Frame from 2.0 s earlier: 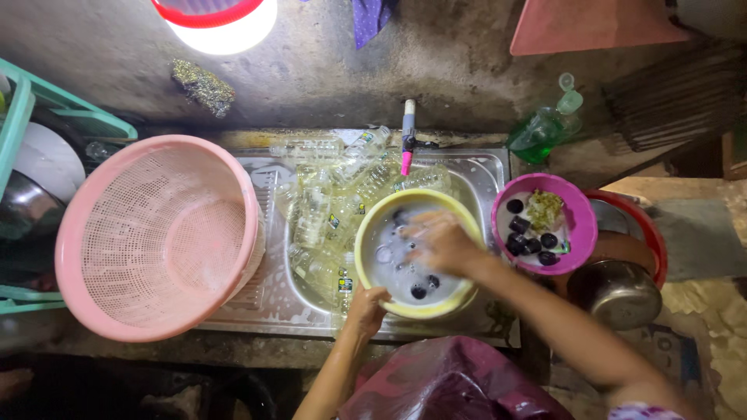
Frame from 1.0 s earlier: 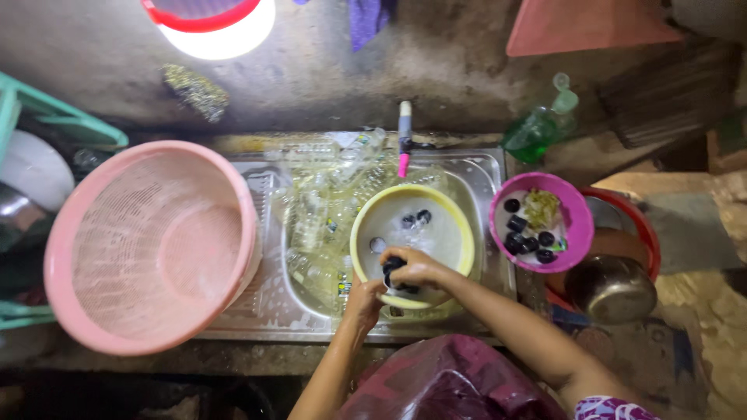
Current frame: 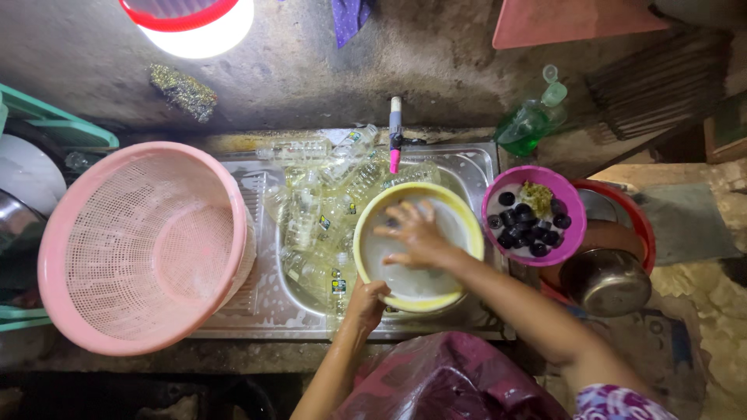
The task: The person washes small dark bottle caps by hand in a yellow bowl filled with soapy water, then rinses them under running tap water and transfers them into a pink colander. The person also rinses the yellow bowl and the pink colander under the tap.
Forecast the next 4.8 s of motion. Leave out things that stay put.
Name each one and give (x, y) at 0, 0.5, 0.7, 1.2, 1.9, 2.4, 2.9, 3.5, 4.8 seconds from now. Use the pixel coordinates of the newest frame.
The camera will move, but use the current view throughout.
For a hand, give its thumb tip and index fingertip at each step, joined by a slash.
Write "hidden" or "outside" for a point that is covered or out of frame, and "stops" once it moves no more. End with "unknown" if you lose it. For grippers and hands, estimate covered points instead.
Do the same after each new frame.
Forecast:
yellow plastic bowl: (418, 246) (417, 245) (416, 244) (402, 241) (363, 191) (206, 127) (124, 88) (61, 89) (402, 221)
large pink colander: (146, 247) (146, 247) (146, 247) (146, 247) (165, 228) (222, 228) (192, 201) (183, 187) (176, 216)
few dark bottle caps: (411, 261) (415, 281) (411, 280) (503, 202) hidden hidden hidden hidden hidden
left hand: (386, 289)/(382, 258) (388, 288)/(380, 257) (387, 286)/(378, 253) (379, 282)/(371, 251) (275, 233)/(254, 204) (154, 156)/(148, 130) (166, 158)/(129, 144) (217, 143)/(201, 126) (391, 268)/(376, 239)
right hand: (390, 260)/(384, 231) (424, 289)/(416, 274) (429, 272)/(413, 265) (500, 206)/(503, 186) (419, 199)/(421, 197) (289, 118)/(292, 115) (208, 95)/(213, 92) (220, 106)/(149, 50) (411, 139)/(416, 127)

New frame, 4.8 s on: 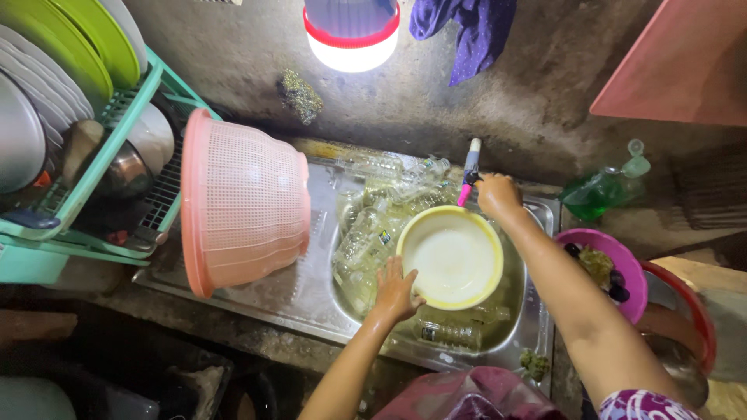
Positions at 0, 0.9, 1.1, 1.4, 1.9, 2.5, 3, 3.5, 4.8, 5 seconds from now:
yellow plastic bowl: (451, 257) (451, 253) (453, 247) (456, 245) (450, 253) (448, 260) (448, 260) (448, 260) (478, 224) (478, 225)
large pink colander: (243, 203) (241, 193) (256, 200) (259, 219) (254, 225) (250, 231) (250, 231) (250, 231) (254, 207) (224, 220)
left hand: (423, 302)/(414, 270) (239, 237)/(173, 228) (246, 240)/(217, 243) (296, 256)/(296, 256) (341, 269)/(329, 255) (428, 247)/(433, 248) (445, 225)/(454, 222) (445, 258)/(444, 255) (240, 259)/(195, 243) (252, 249)/(229, 223)
right hand: (473, 183)/(479, 173) (477, 272)/(481, 265) (478, 266)/(482, 260) (475, 264)/(478, 259) (462, 277)/(458, 277) (451, 265)/(445, 254) (441, 232)/(440, 225) (465, 265)/(472, 246) (509, 247)/(508, 240) (510, 247)/(508, 240)

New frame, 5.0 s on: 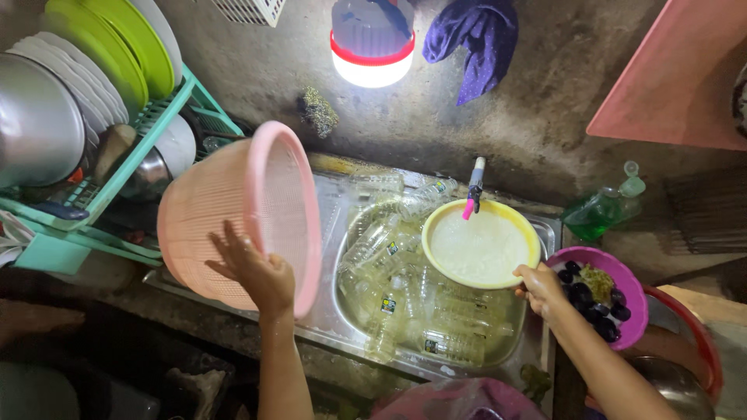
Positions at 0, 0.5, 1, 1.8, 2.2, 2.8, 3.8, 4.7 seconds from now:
yellow plastic bowl: (481, 244) (485, 249) (493, 264) (390, 93) (399, 138) (474, 251) (472, 249) (459, 246)
large pink colander: (240, 222) (265, 223) (260, 216) (303, 216) (298, 189) (298, 199) (283, 203) (293, 205)
left hand: (262, 255)/(242, 228) (273, 256)/(230, 236) (253, 251)/(242, 221) (346, 169)/(347, 164) (290, 153)/(296, 136) (317, 140)/(287, 127) (222, 177)/(208, 152) (235, 167)/(210, 150)
right hand: (512, 268)/(511, 261) (520, 267)/(518, 263) (540, 272)/(538, 271) (385, 49)/(394, 31) (383, 150)/(377, 136) (505, 269)/(503, 267) (356, 317)/(346, 277) (481, 267)/(476, 273)

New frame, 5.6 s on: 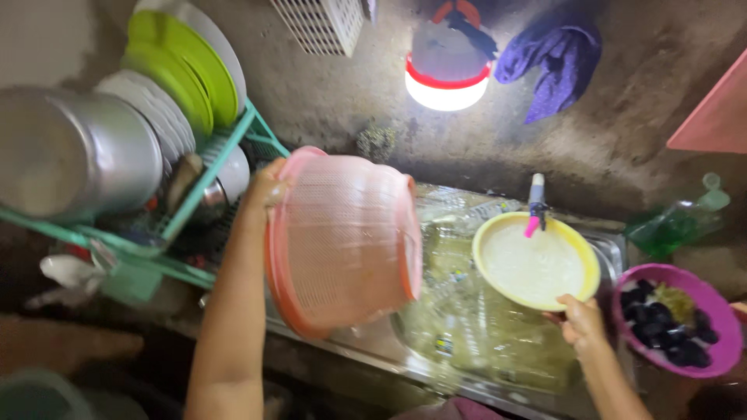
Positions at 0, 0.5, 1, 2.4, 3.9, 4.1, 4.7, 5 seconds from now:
yellow plastic bowl: (536, 261) (555, 268) (547, 267) (559, 292) (517, 284) (536, 284) (524, 270) (527, 269)
large pink colander: (343, 241) (364, 247) (365, 242) (345, 229) (332, 218) stops
left hand: (299, 175)/(292, 156) (332, 168)/(334, 149) (321, 162)/(329, 151) (395, 197)/(369, 169) (383, 192)/(378, 179) (378, 190)/(376, 180) (367, 185)/(367, 184) (379, 184)/(379, 182)
right hand: (556, 292)/(558, 281) (577, 300)/(582, 290) (577, 299)/(587, 285) (617, 316)/(611, 308) (567, 310)/(564, 304) (573, 320)/(573, 315) (557, 295)/(564, 301) (531, 304)/(530, 310)

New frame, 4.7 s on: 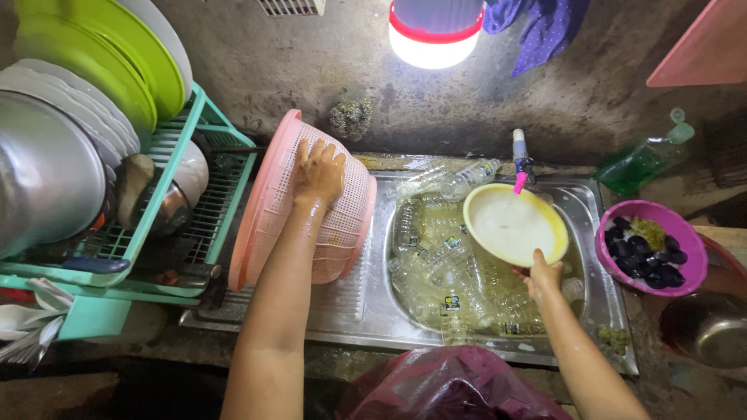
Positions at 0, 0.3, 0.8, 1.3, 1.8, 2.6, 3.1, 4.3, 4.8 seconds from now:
yellow plastic bowl: (515, 225) (518, 224) (518, 224) (518, 224) (518, 224) (499, 235) (503, 234) (517, 226) (517, 250)
large pink colander: (303, 204) (307, 204) (306, 207) (306, 207) (306, 207) (306, 207) (317, 215) (325, 242) (328, 238)
left hand: (341, 163)/(340, 163) (353, 160)/(351, 158) (449, 186)/(438, 150) (429, 191)/(404, 152) (427, 197)/(407, 159) (344, 197)/(321, 166) (272, 191)/(257, 175) (239, 264)/(250, 262) (368, 228)/(347, 200)
right hand: (535, 244)/(541, 248) (513, 256)/(510, 262) (458, 182)/(480, 138) (436, 190)/(453, 144) (435, 197)/(448, 157) (528, 251)/(555, 250) (523, 257)/(523, 259) (544, 249)/(543, 249) (559, 257)/(557, 261)

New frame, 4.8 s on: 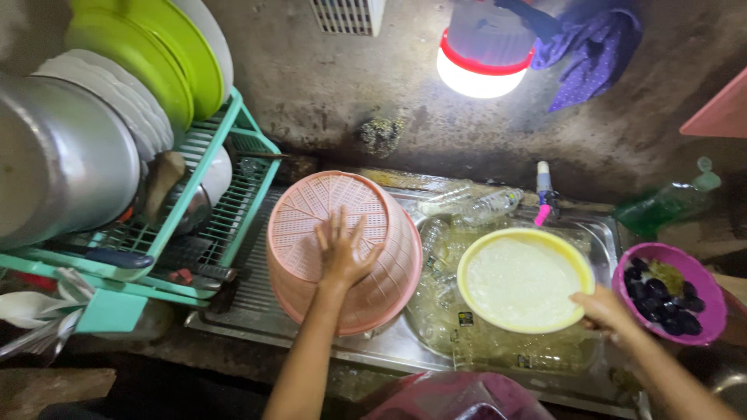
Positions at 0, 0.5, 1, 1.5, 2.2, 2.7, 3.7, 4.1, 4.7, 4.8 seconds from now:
yellow plastic bowl: (525, 280) (422, 165) (479, 235) (528, 271) (530, 264) (525, 261) (522, 262) (518, 262) stops
large pink colander: (343, 252) (346, 251) (345, 256) (338, 257) (338, 257) (338, 257) (339, 258) (328, 261) (307, 240) (311, 230)
left hand: (382, 245)/(363, 215) (395, 211)/(383, 201) (379, 214)/(374, 192) (368, 218)/(362, 195) (369, 217)/(363, 195) (368, 217)/(362, 195) (417, 265)/(417, 250) (387, 302)/(395, 310) (337, 310)/(334, 300) (319, 303)/(316, 295)
right hand: (569, 291)/(566, 295) (454, 141)/(457, 121) (525, 229)/(522, 213) (546, 303)/(552, 299) (548, 286)/(553, 290) (541, 285)/(553, 290) (540, 283)/(551, 287) (537, 289)/(548, 288) (541, 287)/(551, 280) (542, 286)/(552, 278)

